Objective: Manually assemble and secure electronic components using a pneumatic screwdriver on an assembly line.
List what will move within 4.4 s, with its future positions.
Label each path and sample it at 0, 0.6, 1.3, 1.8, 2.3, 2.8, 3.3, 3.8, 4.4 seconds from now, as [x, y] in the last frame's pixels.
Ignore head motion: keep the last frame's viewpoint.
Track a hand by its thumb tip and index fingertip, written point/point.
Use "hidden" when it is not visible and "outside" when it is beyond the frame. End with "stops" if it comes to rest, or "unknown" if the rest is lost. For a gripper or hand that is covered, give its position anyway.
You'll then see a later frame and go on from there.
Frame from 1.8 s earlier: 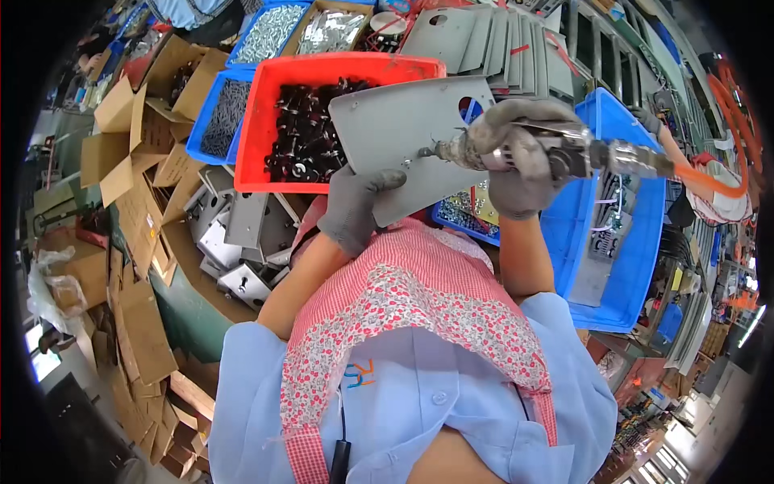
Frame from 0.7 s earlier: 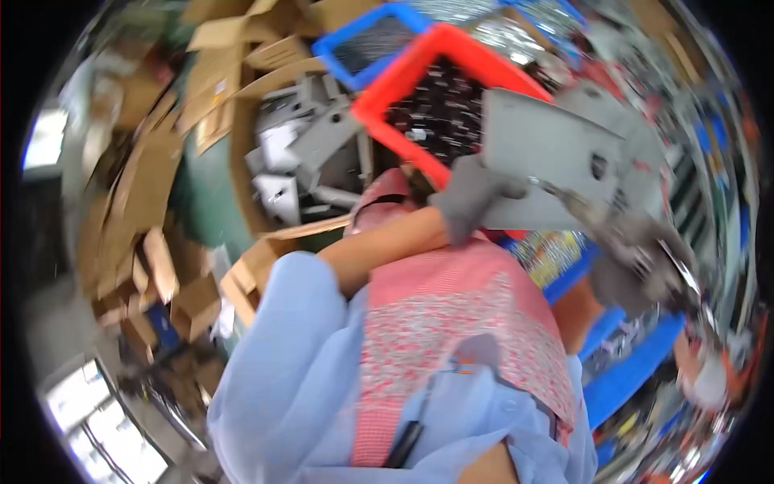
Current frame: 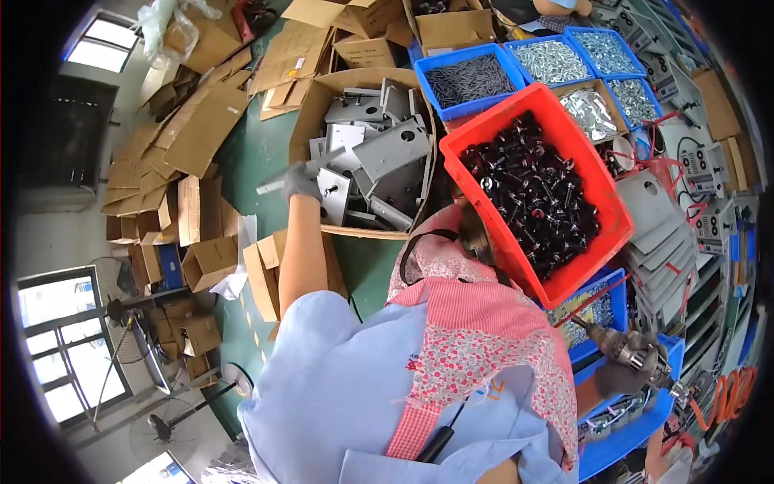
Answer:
pneumatic screwdriver: [626, 348] [615, 374] [605, 394] [615, 378] [596, 324] [597, 351] [590, 374] [599, 351] [612, 330]
gray metal panel with round hole: [645, 203] [645, 203] [646, 205] [674, 199] [590, 264] [611, 297] [606, 322] [603, 298] [611, 269]
left hand: [298, 156]/[302, 156] [502, 139]/[505, 137] [631, 231]/[634, 214] [651, 218]/[656, 208] [536, 282]/[543, 274] [572, 279]/[590, 271] [560, 175]/[561, 171] [566, 185]/[567, 185] [606, 236]/[617, 230]
right hand: [654, 355]/[659, 341] [633, 370]/[640, 364] [612, 382]/[616, 384] [621, 368]/[623, 366] [606, 308]/[610, 304] [607, 344]/[608, 333] [602, 371]/[603, 360] [607, 349]/[608, 337] [627, 321]/[624, 309]

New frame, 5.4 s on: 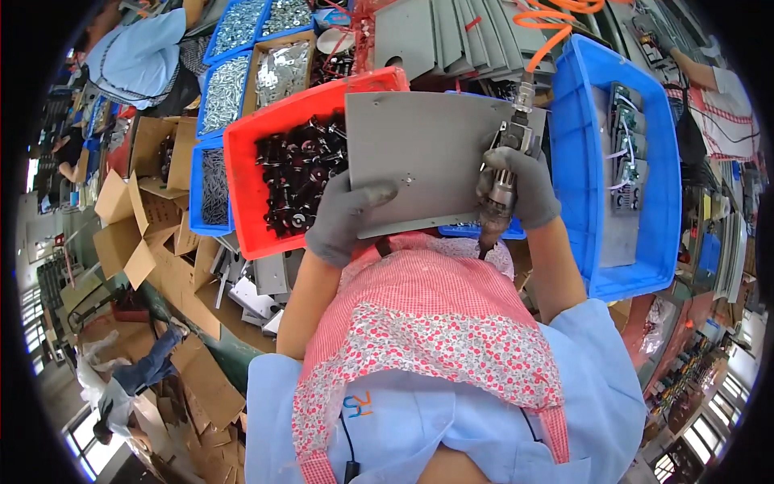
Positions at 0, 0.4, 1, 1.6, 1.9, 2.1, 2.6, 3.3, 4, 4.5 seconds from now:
pneumatic screwdriver: [503, 181] [578, 141] [520, 106] [509, 117] [508, 119] [533, 124] [506, 201] [465, 233] [490, 194] [538, 147]
gray metal panel with round hole: [429, 160] [357, 121] [365, 137] [358, 141] [355, 148] [358, 160] [388, 175] [386, 188] [337, 172] [232, 352]
left hand: [386, 193]/[392, 171] [293, 201]/[312, 178] [324, 201]/[333, 193] [325, 203]/[335, 195] [333, 200]/[340, 187] [344, 208]/[350, 189] [375, 224]/[381, 207] [383, 235]/[377, 213] [334, 221]/[326, 203] [247, 352]/[242, 356]
right hand: [496, 155]/[491, 148] [582, 120]/[579, 105] [499, 103]/[506, 94] [487, 114]/[495, 101] [488, 118]/[494, 106] [527, 108]/[530, 96] [512, 195]/[520, 134] [467, 230]/[469, 165] [559, 205]/[529, 142] [565, 119]/[553, 100]

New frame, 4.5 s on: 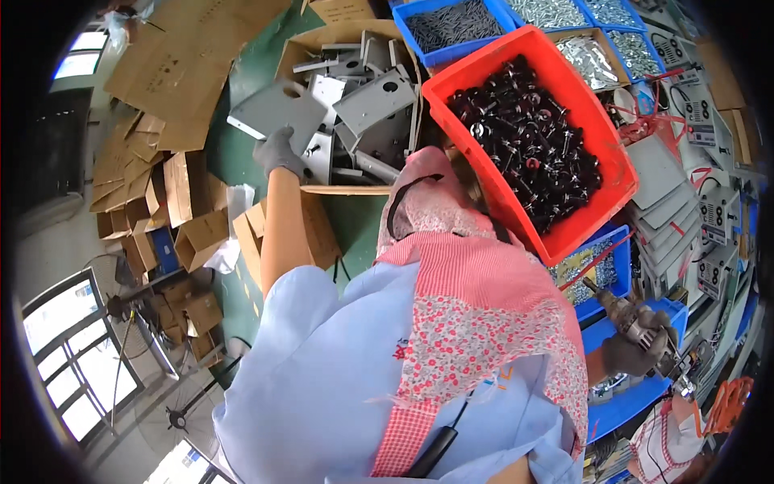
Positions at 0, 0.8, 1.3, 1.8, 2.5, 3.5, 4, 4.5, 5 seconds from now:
pneumatic screwdriver: [639, 327] [634, 339] [605, 364] [607, 356] hidden [593, 340] [599, 313] [602, 303] [598, 308]
gray metal panel with round hole: [651, 169] [651, 169] [651, 169] [644, 166] [649, 334] [595, 285] [581, 254] [588, 250] [602, 253]
left hand: [290, 129]/[277, 126] [422, 88]/[418, 84] [634, 195]/[650, 174] [638, 202]/[634, 192] [595, 331]/[642, 312] [547, 126]/[545, 122] [556, 226]/[564, 223] [580, 222]/[583, 229] [610, 232]/[599, 236]
right hand: [662, 338]/[670, 325] [641, 336]/[652, 330] [613, 359]/[621, 361] [616, 352]/[621, 352] [643, 329]/[642, 314] [610, 324]/[607, 324] [613, 298]/[618, 293] [618, 292]/[619, 286] [622, 296]/[617, 296]

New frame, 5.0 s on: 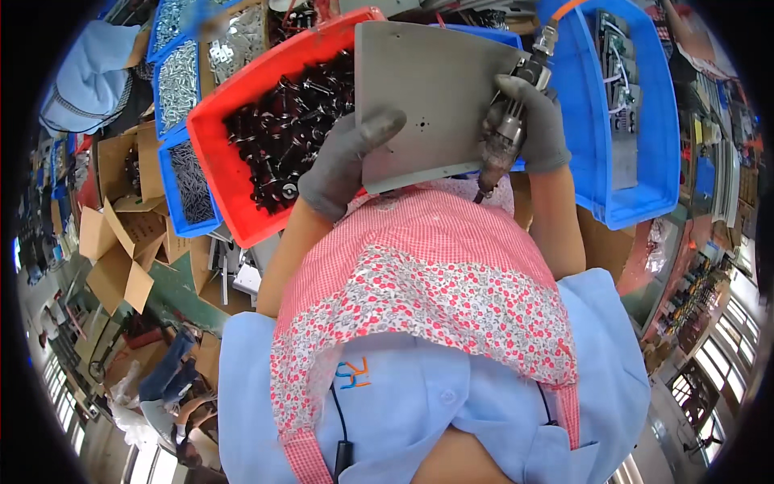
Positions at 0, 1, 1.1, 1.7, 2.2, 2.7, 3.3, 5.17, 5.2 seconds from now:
pneumatic screwdriver: [509, 121] [593, 108] [600, 102] [534, 63] [523, 69] [570, 79] [527, 143] [578, 112] [580, 115]
gray metal panel with round hole: [433, 106] [403, 85] [351, 79] [347, 102] [362, 107] [366, 116] [386, 139] hidden hidden
left hand: [393, 114]/[410, 105] [333, 132]/[337, 114] [306, 142]/[311, 123] [313, 176]/[320, 164] [325, 170]/[331, 163] [361, 159]/[355, 144] [396, 170]/[391, 154] [368, 7]/[359, 2] outside
right hand: [505, 82]/[504, 84] [621, 75]/[594, 50] [625, 75]/[606, 57] [517, 56]/[523, 46] [509, 62]/[513, 51] [587, 67]/[575, 45] [524, 128]/[549, 64] [569, 102]/[578, 85] [570, 102]/[578, 84]

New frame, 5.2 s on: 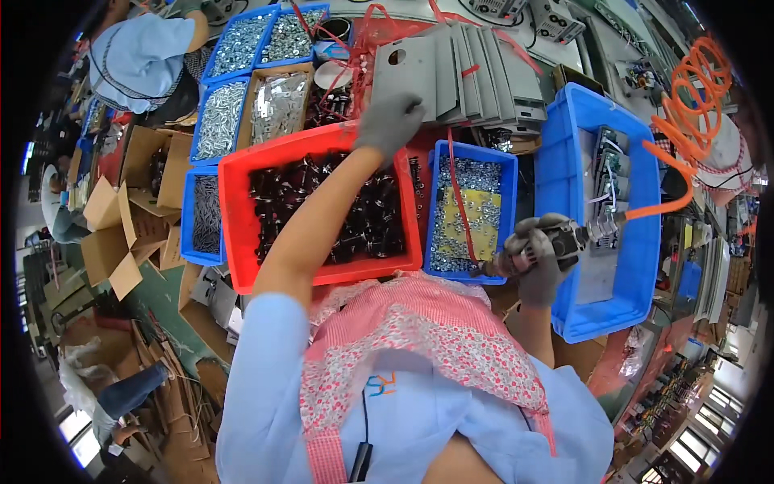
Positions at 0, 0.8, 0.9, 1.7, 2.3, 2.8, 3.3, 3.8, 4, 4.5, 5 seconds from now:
pneumatic screwdriver: [542, 248] [517, 223] [489, 208] [513, 249] [481, 242] [485, 252] [498, 245] [542, 205] [521, 198] [502, 189] [541, 204]
gray metal panel with round hole: [404, 75] [412, 147] [405, 191] [454, 232] [414, 235] [421, 248] [440, 236] [315, 157] [354, 172] [365, 207] [364, 216]
left hand: [413, 110]/[405, 104] [389, 221]/[385, 219] [386, 252]/[385, 248] [315, 204]/[313, 196] [363, 235]/[382, 229] [391, 265]/[399, 249] [397, 255]/[400, 237] [285, 242]/[300, 222] [311, 241]/[321, 225] [338, 251]/[342, 241] [344, 255]/[353, 240]
right hand: [535, 237]/[547, 220] [501, 209]/[504, 202] [476, 200]/[479, 194] [513, 225]/[506, 221] [478, 212]/[476, 211] [481, 226]/[479, 224] [499, 217]/[495, 211] [541, 188]/[549, 181] [515, 184]/[524, 175] [485, 182]/[494, 172] [548, 189]/[554, 168]

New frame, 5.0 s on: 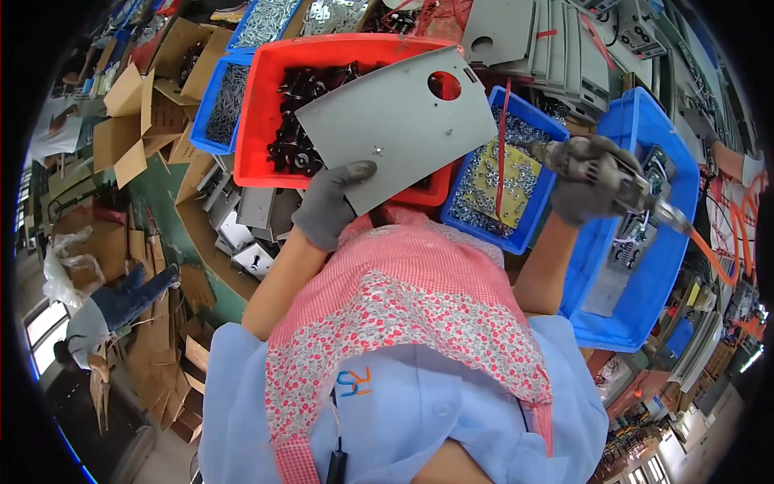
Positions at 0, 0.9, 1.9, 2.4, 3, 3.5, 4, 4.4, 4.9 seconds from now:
pneumatic screwdriver: [593, 173] [465, 199] [579, 200] [591, 242] [564, 160] [499, 208] [512, 233] [497, 256] [498, 234]
gray metal panel with round hole: [399, 125] [404, 142] hidden hidden hidden hidden hidden hidden hidden
gray metal panel with round hole: [497, 31] [497, 31] [497, 31] [504, 30] outside [541, 104] [456, 166] [447, 180] [451, 161]
left hand: [364, 164]/[377, 153] [377, 185]/[379, 163] [336, 77]/[348, 74] [510, 76]/[494, 43] [513, 15]/outside [466, 180]/[486, 136] [308, 107]/[311, 99] [361, 109]/[367, 100] [362, 113]/[357, 97]
right hand: [605, 159]/[615, 142] [477, 206]/[467, 148] [585, 185]/[595, 173] [602, 218]/[598, 209] [584, 137]/[574, 120] [554, 154]/[522, 124] [512, 209]/[515, 191] [504, 233]/[509, 217] [504, 209]/[507, 197]

